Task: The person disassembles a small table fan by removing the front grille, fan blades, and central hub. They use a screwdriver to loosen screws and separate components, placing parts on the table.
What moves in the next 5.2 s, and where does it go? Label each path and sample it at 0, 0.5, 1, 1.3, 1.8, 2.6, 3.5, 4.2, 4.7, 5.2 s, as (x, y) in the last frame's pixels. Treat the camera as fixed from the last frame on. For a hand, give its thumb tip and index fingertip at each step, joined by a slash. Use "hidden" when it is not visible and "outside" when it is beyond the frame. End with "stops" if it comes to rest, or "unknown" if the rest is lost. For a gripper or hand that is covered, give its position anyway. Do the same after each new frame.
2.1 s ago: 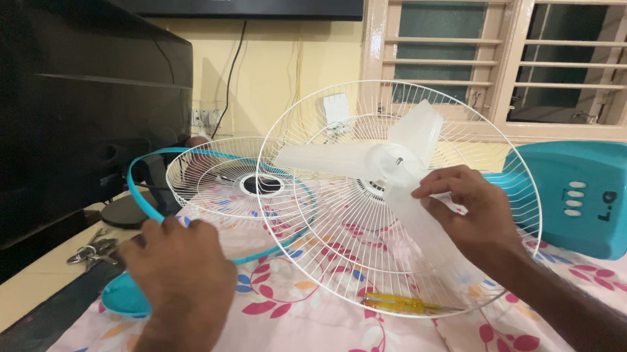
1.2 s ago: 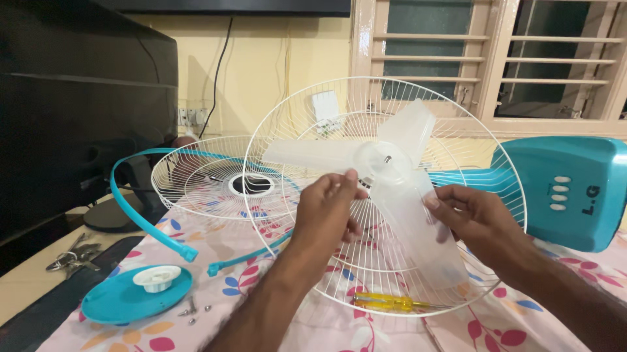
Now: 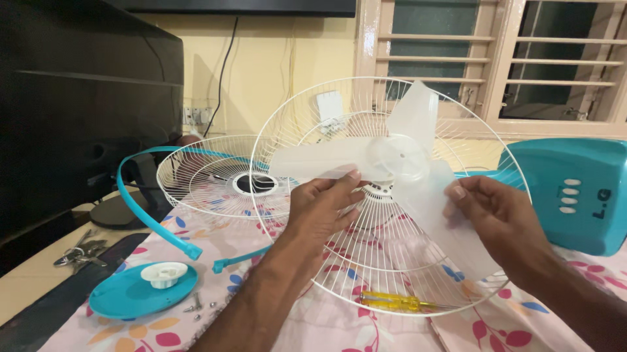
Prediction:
translucent white fan blade: (400, 159) (408, 147) (328, 99) (213, 80) (207, 115) (230, 186) stops
left hand: (355, 175)/(360, 180) (353, 173)/(360, 174) (255, 131)/(266, 130) (160, 121)/(185, 115) (171, 137)/(190, 137) (209, 176)/(221, 183) (374, 197)/(358, 163) (375, 195)/(367, 160) (373, 197)/(363, 163) (387, 209)/(341, 165)
right hand: (456, 193)/(447, 197) (465, 187)/(457, 187) (473, 175)/(453, 183) (425, 214)/(427, 219) (420, 221)/(424, 225) (421, 221)/(422, 226) (394, 186)/(403, 159) (381, 192)/(384, 156) (385, 188)/(368, 150) (378, 191)/(366, 155)

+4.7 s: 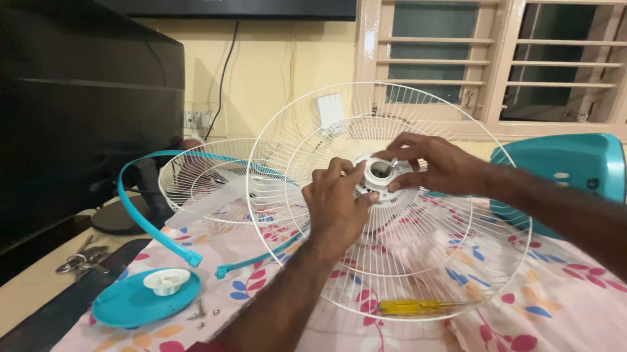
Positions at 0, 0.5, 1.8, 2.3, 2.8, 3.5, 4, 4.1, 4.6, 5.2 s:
left hand: (377, 201)/(366, 167) (390, 214)/(344, 169) (390, 211)/(352, 171) (327, 185)/(296, 159) (275, 200)/(276, 208) (281, 201)/(283, 204) (278, 205)/(284, 212) (278, 204)/(285, 211) (277, 205)/(284, 215) (278, 209)/(280, 212)
right hand: (389, 193)/(371, 154) (382, 196)/(370, 159) (378, 189)/(381, 132) (373, 186)/(376, 154) (369, 182)/(393, 161) (372, 173)/(399, 165) (368, 181)/(383, 157) (374, 184)/(380, 158) (389, 190)/(359, 167) (362, 179)/(389, 164)

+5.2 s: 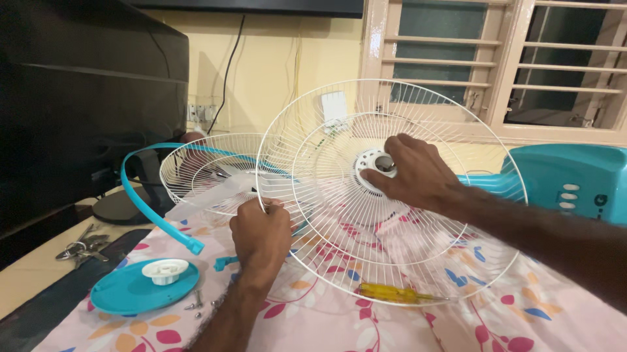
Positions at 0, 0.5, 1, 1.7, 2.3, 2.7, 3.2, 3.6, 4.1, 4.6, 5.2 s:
left hand: (278, 203)/(280, 206) (275, 207)/(270, 208) (369, 196)/(354, 158) (373, 195)/(366, 172) (387, 191)/(372, 166) (384, 196)/(379, 180) (377, 195)/(369, 153) (377, 200)/(371, 166) (372, 205)/(364, 164) (367, 203)/(375, 161) (373, 205)/(376, 185)
right hand: (364, 176)/(391, 162) (398, 175)/(363, 148) (368, 187)/(400, 159) (388, 188)/(388, 152) (390, 189)/(399, 158) (398, 185)/(387, 154) (382, 191)/(401, 160) (387, 191)/(396, 161) (389, 191)/(396, 156) (379, 189)/(396, 161) (393, 191)/(388, 151)

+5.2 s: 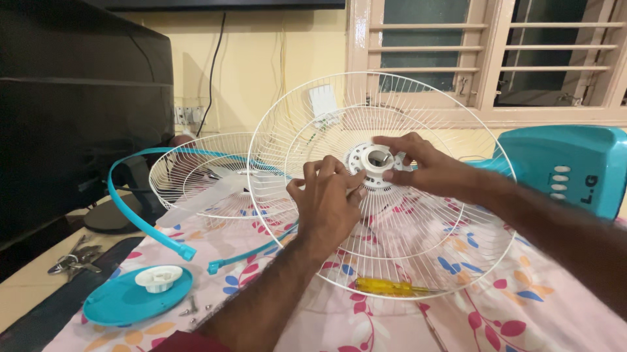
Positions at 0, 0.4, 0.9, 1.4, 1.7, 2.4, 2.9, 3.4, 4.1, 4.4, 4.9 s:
left hand: (363, 198)/(365, 178) (362, 197)/(360, 158) (360, 200)/(367, 182) (362, 198)/(364, 156) (363, 198)/(363, 175) (357, 200)/(361, 151) (359, 204)/(354, 151) (358, 204)/(355, 162) (360, 201)/(356, 161) (357, 203)/(358, 149) (358, 203)/(351, 150)
right hand: (382, 183)/(375, 144) (367, 183)/(386, 150) (384, 181)/(368, 146) (365, 180)/(388, 152) (379, 183)/(375, 147) (371, 182)/(384, 151) (372, 182)/(389, 149) (380, 182)/(368, 145) (383, 179)/(374, 146) (373, 181)/(389, 152) (378, 177)/(384, 146)

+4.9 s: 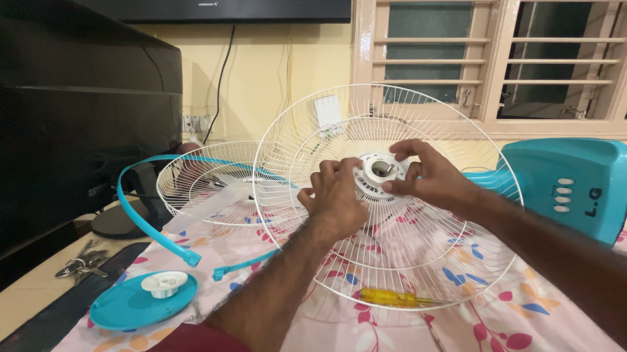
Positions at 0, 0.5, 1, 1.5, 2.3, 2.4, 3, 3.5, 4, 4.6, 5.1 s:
left hand: (362, 213)/(356, 161) (360, 213)/(358, 165) (364, 212)/(359, 169) (363, 212)/(360, 167) (365, 214)/(363, 166) (366, 211)/(362, 166) (372, 217)/(368, 146) (367, 216)/(364, 156) (367, 210)/(365, 166) (367, 210)/(367, 175) (367, 206)/(369, 170)
right hand: (382, 188)/(388, 157) (385, 190)/(383, 157) (387, 193)/(381, 158) (381, 194)/(386, 159) (379, 193)/(386, 159) (382, 194)/(382, 158) (387, 190)/(402, 169) (389, 192)/(403, 169) (383, 188)/(403, 157) (383, 192)/(392, 156) (382, 204)/(393, 158)

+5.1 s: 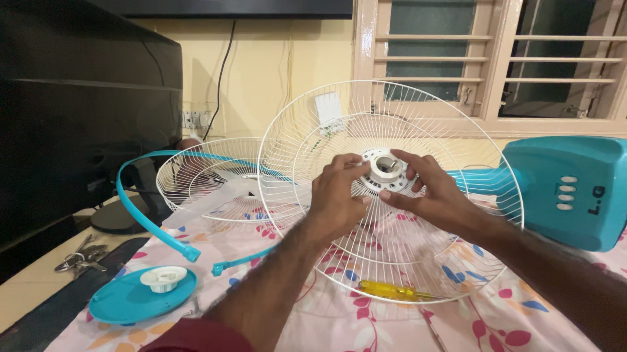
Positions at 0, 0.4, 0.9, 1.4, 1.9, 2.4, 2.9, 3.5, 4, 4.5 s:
left hand: (367, 203)/(369, 167) (365, 206)/(362, 150) (365, 208)/(364, 168) (362, 205)/(362, 152) (368, 204)/(366, 154) (384, 186)/(368, 159) (376, 187)/(360, 164) (362, 195)/(365, 171) (359, 201)/(359, 159) (358, 201)/(356, 160)
right hand: (382, 201)/(393, 155) (385, 207)/(402, 160) (381, 205)/(392, 149) (391, 210)/(394, 158) (395, 201)/(404, 151) (397, 178)/(388, 156) (391, 187)/(395, 162) (387, 187)/(385, 155) (374, 190)/(396, 166) (390, 185)/(396, 163)

